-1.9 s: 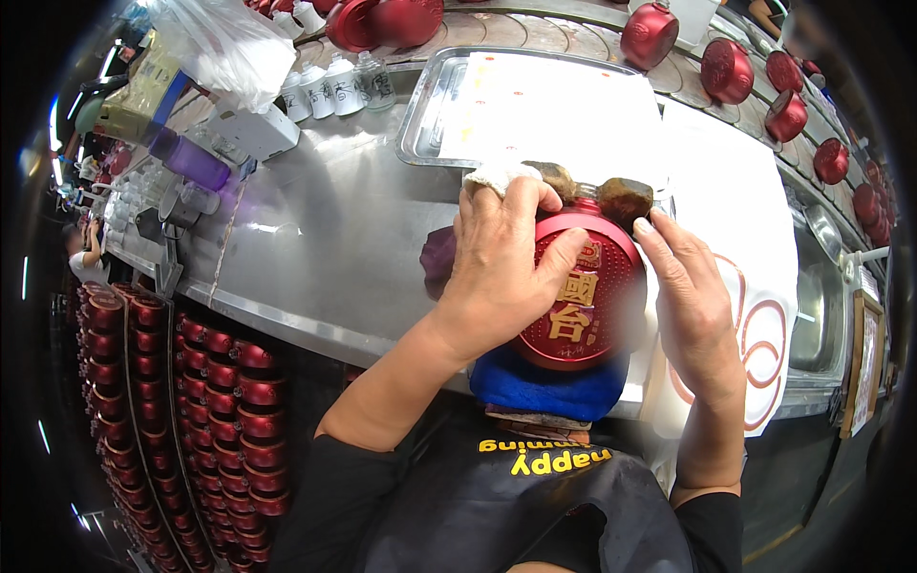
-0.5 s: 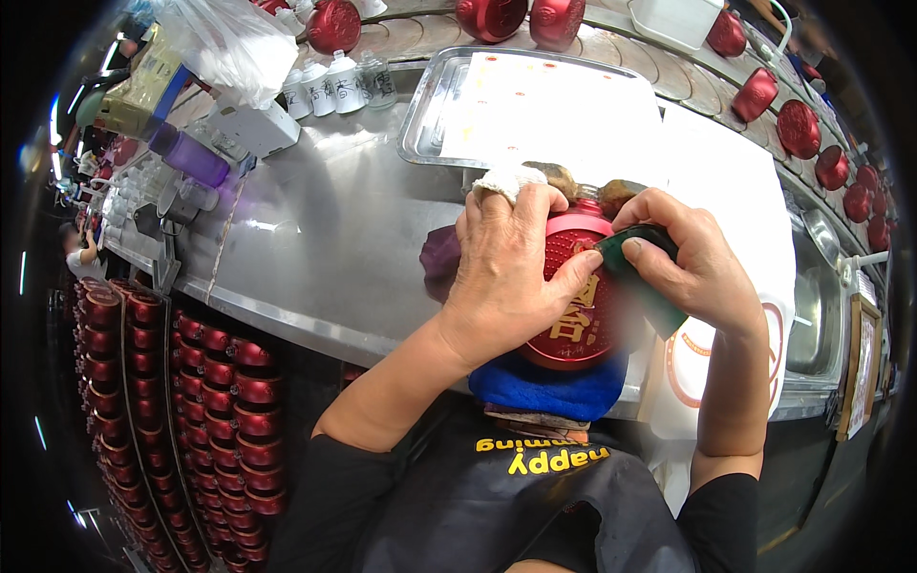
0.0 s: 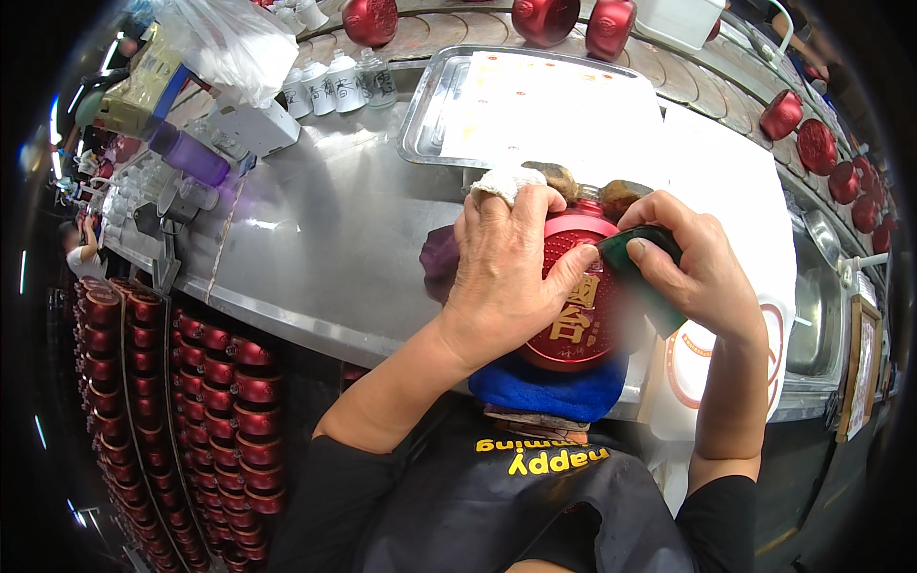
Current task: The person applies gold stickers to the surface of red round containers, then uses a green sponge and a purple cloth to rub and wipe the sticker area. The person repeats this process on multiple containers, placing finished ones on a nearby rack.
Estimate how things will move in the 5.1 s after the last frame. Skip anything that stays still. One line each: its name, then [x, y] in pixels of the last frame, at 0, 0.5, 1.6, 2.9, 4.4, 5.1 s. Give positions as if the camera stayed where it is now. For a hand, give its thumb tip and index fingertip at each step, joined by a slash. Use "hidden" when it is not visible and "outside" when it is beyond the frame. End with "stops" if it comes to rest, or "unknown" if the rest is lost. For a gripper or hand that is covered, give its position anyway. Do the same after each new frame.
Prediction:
left hand: [584, 256]/[556, 204] [581, 251]/[556, 205] [567, 254]/[576, 217] [570, 285]/[534, 217] [583, 249]/[541, 207] [581, 245]/[544, 205]
right hand: [640, 247]/[629, 228] [640, 248]/[633, 232] [620, 254]/[618, 229] [609, 250]/[616, 240] [657, 265]/[658, 236] [643, 266]/[642, 245]

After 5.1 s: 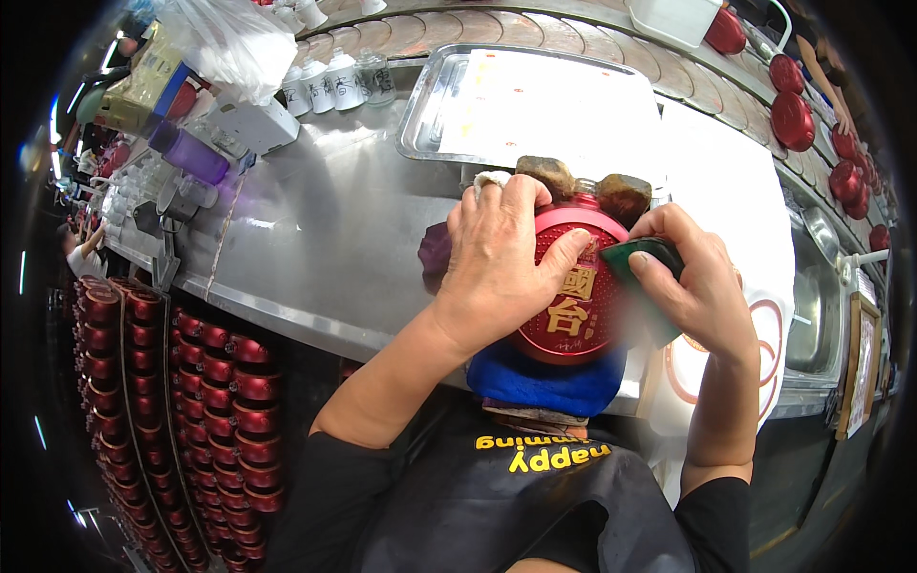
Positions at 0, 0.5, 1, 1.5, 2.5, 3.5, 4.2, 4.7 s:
green sponge scraper: [643, 272] [636, 260] [643, 247] [643, 255] [642, 271] [651, 271] [648, 268] [664, 277]
left hand: [579, 239]/[542, 200] [565, 248]/[578, 218] [568, 231]/[568, 217] [580, 320]/[604, 281] [574, 312]/[581, 262] [583, 314]/[593, 254] [584, 312]/[592, 251] [580, 338]/[588, 268]
right hand: [641, 259]/[640, 238] [629, 257]/[625, 235] [640, 293]/[607, 250] [661, 287]/[628, 238] [636, 262]/[632, 240] [636, 266]/[632, 235] [631, 265]/[631, 236] [652, 276]/[656, 240]

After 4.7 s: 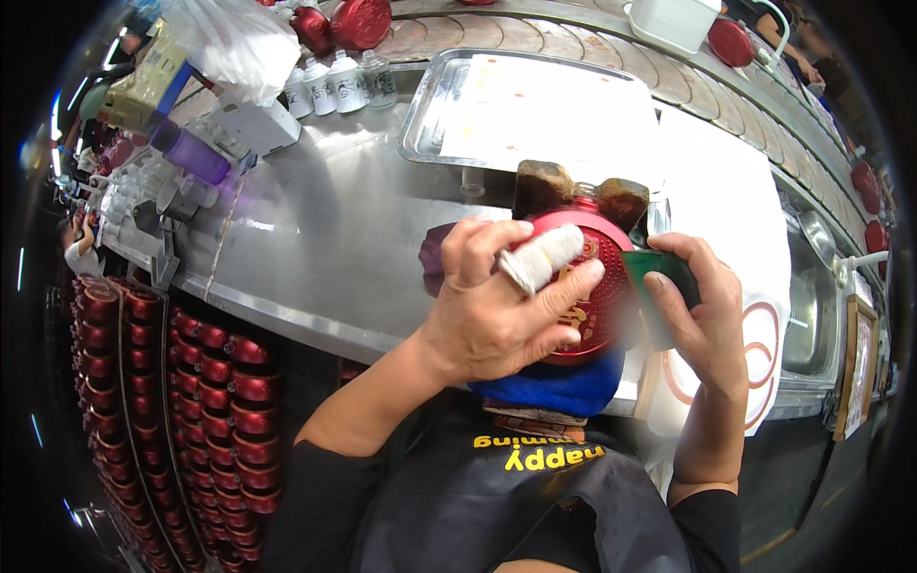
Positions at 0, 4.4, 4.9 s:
green sponge scraper: [661, 279] [804, 556] [570, 374]

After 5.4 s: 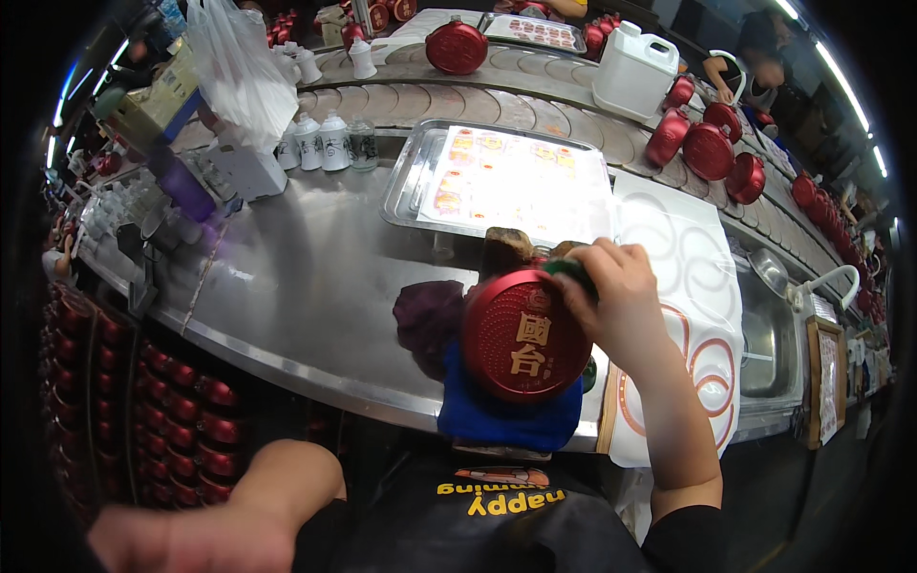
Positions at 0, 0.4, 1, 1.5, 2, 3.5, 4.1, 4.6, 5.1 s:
red round bottle: [527, 332] [527, 333] [531, 333] [500, 348] [274, 235] stops
red round bottle: hidden hidden hidden hidden hidden [573, 308] [529, 328] [535, 343] [531, 337]
green sponge scraper: [569, 272] [610, 406] hidden hidden hidden hidden hidden hidden hidden
right hand: [556, 277]/[573, 269] [601, 418]/[605, 393] [690, 313]/[679, 293] [670, 265]/[659, 243] [631, 186]/[618, 167] [577, 387]/[645, 300] [620, 298]/[603, 261] [592, 168]/[593, 163] [605, 146]/[610, 147]

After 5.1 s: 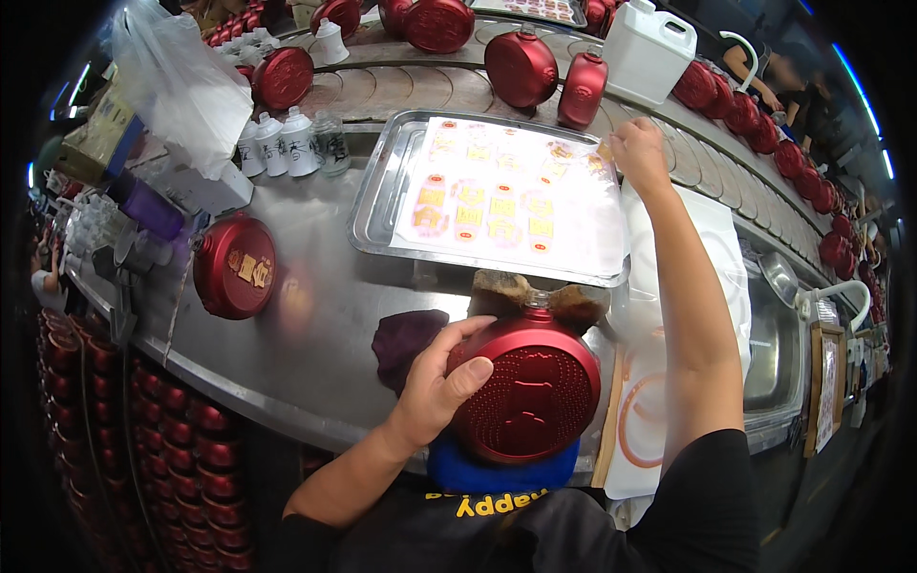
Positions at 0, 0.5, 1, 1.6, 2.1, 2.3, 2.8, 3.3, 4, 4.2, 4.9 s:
gold character sticker: [582, 158] [664, 247] [603, 421] [532, 390] [528, 391] [528, 390] [525, 390] stops
left hand: [489, 363]/[489, 320] [501, 376]/[481, 315] [500, 367]/[486, 307] [524, 419]/[454, 323] [517, 418]/[455, 330] [518, 420]/[457, 330] [516, 418]/[454, 331] [515, 420]/[454, 335] [523, 355]/[487, 308] stops
right hand: [614, 135]/[619, 136] [678, 234]/[682, 233] [634, 391]/[652, 380] [544, 365]/[558, 354] [539, 365]/[552, 353] [537, 364]/[552, 350] [536, 363]/[552, 350] [536, 362]/[552, 350] [550, 409]/[544, 368] [539, 418]/[535, 370] [541, 413]/[536, 362]

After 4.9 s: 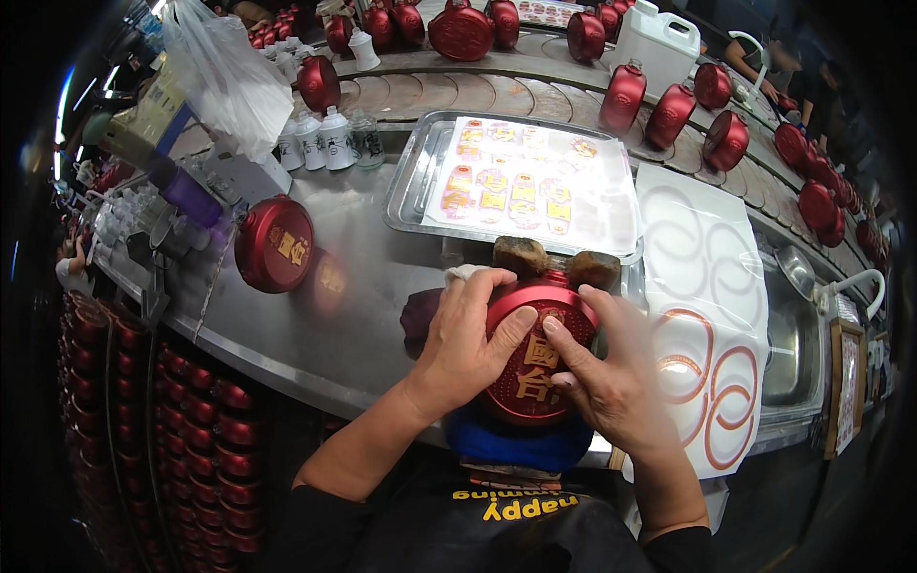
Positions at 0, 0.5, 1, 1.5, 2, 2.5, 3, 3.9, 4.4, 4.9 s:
red round bottle: [539, 352] [540, 353] [543, 347] [540, 344] [522, 340] [513, 340] [516, 341] [548, 352] stops
green sponge scraper: hidden hidden [555, 439] [550, 322] [569, 420] hidden hidden hidden hidden hidden
gold character sticker: [539, 358] [542, 357] [546, 341] [547, 344] [517, 338] [505, 338] [507, 339] [544, 356] stops
curved red-gold sticker strip: hidden hidden hidden hidden [695, 328] [667, 317] [668, 319] [684, 324] [581, 368] [550, 296]
left hand: [537, 314]/[509, 278] [542, 325]/[505, 265] [531, 427]/[558, 368] [509, 415]/[457, 349] [496, 414]/[437, 334] [482, 412]/[433, 339] [484, 413]/[435, 339] [582, 384]/[597, 313] [547, 359]/[539, 359] [519, 294]/[500, 302]
right hand: [558, 381]/[552, 325] [596, 350]/[604, 299] [568, 436]/[572, 431] [528, 344]/[538, 336] [604, 417]/[593, 397] [681, 330]/[681, 315] [689, 321]/[693, 317] [705, 326]/[713, 325] [601, 358]/[611, 351] [583, 304]/[599, 305]

